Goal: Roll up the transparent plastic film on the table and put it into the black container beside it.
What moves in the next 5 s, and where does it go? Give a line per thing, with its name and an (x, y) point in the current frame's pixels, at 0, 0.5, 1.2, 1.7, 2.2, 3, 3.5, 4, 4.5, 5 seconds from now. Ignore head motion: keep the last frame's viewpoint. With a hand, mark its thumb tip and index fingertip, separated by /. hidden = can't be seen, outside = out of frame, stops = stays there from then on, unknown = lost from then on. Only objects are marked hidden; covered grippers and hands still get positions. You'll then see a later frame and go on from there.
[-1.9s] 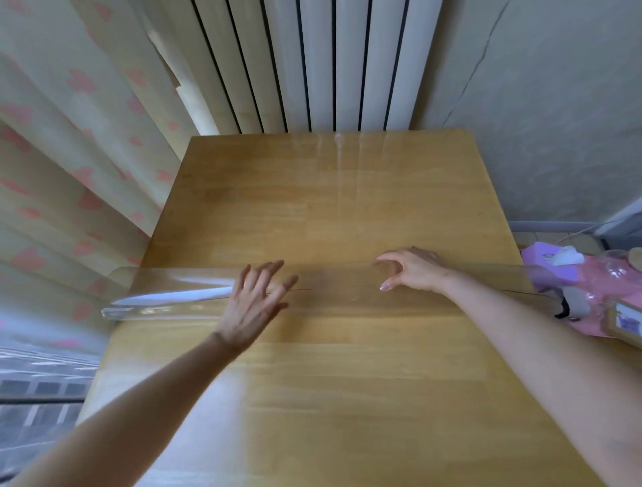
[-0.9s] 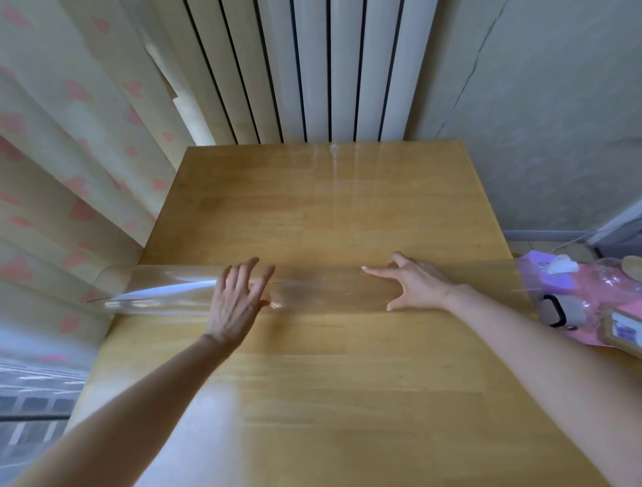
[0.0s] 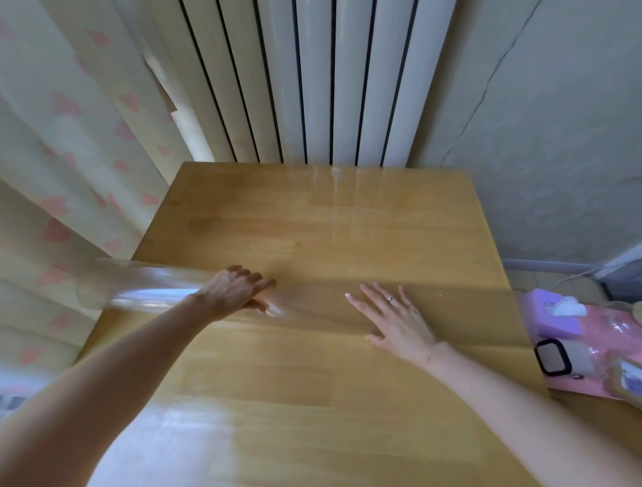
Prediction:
transparent plastic film: (313, 304) (316, 288) (321, 261) (327, 245) (331, 232) (332, 210) (332, 204) (331, 201) (328, 197) (331, 181)
left hand: (270, 306)/(279, 276) (284, 322)/(280, 278) (282, 257)/(279, 227) (289, 287)/(286, 242) (285, 238)/(291, 212) (314, 268)/(314, 203) (314, 241)/(310, 188) (311, 223)/(311, 193) (304, 230)/(286, 179) (301, 233)/(250, 201)
right hand: (375, 357)/(354, 299) (364, 298)/(343, 262) (384, 306)/(372, 255) (379, 251)/(366, 218) (382, 276)/(372, 237) (382, 213)/(364, 200) (378, 202)/(365, 184) (365, 213)/(358, 190) (359, 213)/(352, 191) (360, 187)/(350, 174)

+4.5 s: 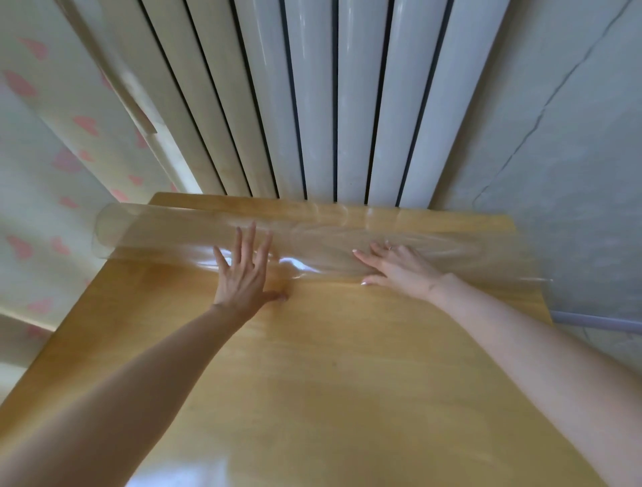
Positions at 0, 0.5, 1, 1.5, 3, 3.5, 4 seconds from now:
transparent plastic film: (321, 253) (326, 234) (332, 202) (326, 240) (325, 438) outside (304, 471)
left hand: (288, 296)/(265, 228) (284, 298)/(219, 255) (285, 296)/(220, 264) (256, 322)/(206, 279) (186, 446)/(203, 385) outside/(208, 416) (195, 467)/(136, 439)
right hand: (363, 277)/(355, 245) (364, 245)/(353, 225) (350, 194)/(343, 180) (382, 248)/(343, 223) outside/(389, 479) (416, 485)/(412, 409) outside/(349, 432)

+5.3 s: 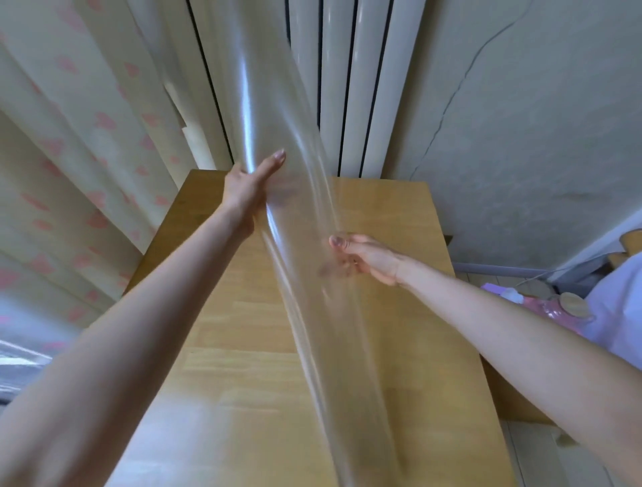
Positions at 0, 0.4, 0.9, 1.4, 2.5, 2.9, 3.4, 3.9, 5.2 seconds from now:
transparent plastic film: (306, 241) (205, 251) (62, 401) outside outside outside outside outside outside
left hand: (289, 154)/(274, 162) (242, 135)/(232, 133) (140, 218)/(138, 191) outside/(72, 484) outside outside outside outside outside
right hand: (328, 247)/(319, 243) (252, 258)/(266, 243) (186, 353)/(228, 289) outside/(116, 440) outside outside outside outside outside

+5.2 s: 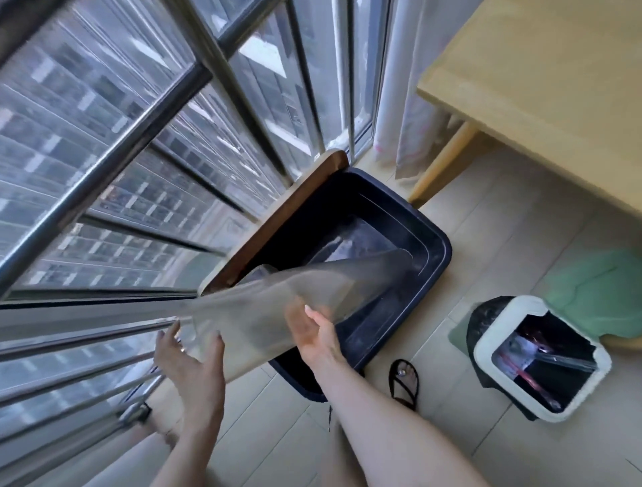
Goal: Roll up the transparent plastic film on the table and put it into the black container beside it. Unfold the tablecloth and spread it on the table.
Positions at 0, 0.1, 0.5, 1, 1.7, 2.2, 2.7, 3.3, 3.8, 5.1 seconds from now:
transparent plastic film: (286, 306) (277, 308) (256, 329) (274, 313) (251, 449) hidden hidden hidden hidden hidden
left hand: (215, 329)/(181, 319) (204, 330)/(164, 325) (168, 355)/(160, 365) (184, 327)/(182, 341) (478, 366)/(477, 365) unknown
right hand: (300, 311)/(297, 304) (291, 311)/(286, 306) (270, 328)/(293, 329) (281, 371)/(277, 366) (531, 382)/(509, 364) unknown

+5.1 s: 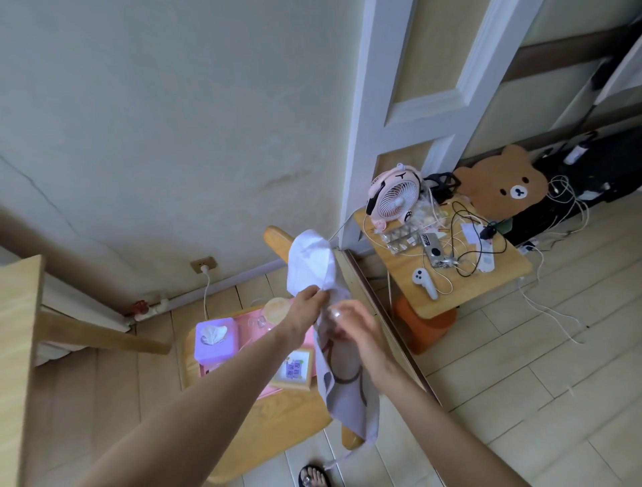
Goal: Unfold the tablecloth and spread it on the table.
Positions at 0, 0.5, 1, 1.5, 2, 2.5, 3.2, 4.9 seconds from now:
white tablecloth with scalloped pattern: (336, 336) (343, 337) (357, 326) (358, 307) (352, 233) (325, 136) (17, 27) outside
left hand: (327, 296)/(322, 300) (351, 275)/(351, 282) (263, 318)/(237, 304) (378, 365)/(290, 306) (403, 283)/(303, 226) (261, 85)/(268, 101) unknown
right hand: (332, 321)/(332, 315) (338, 329)/(348, 280) (358, 279)/(384, 287) (352, 241)/(372, 254) (377, 84)/(399, 87) (347, 58)/outside outside/(107, 39) outside

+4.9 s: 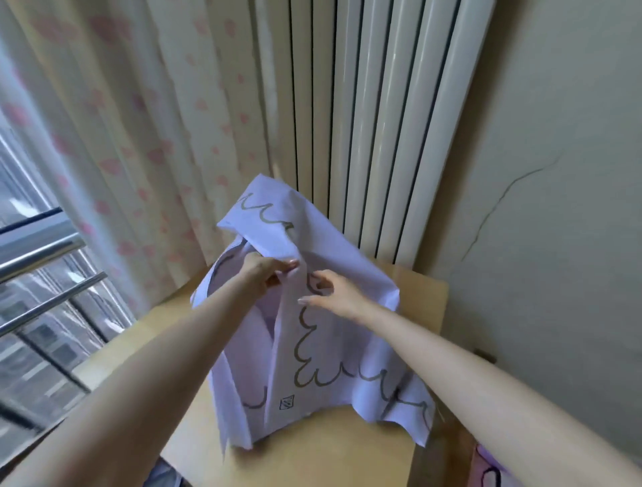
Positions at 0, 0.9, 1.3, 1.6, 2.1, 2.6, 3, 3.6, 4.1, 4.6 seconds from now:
white tablecloth with scalloped pattern: (306, 326) (302, 328) (272, 358) (265, 364) (250, 376) (262, 381) (255, 377) (279, 399) (281, 400) (272, 396)
left hand: (297, 270)/(290, 260) (202, 252)/(197, 255) unknown
right hand: (299, 302)/(314, 277) (421, 247)/(412, 239) (475, 312)/(460, 312) unknown

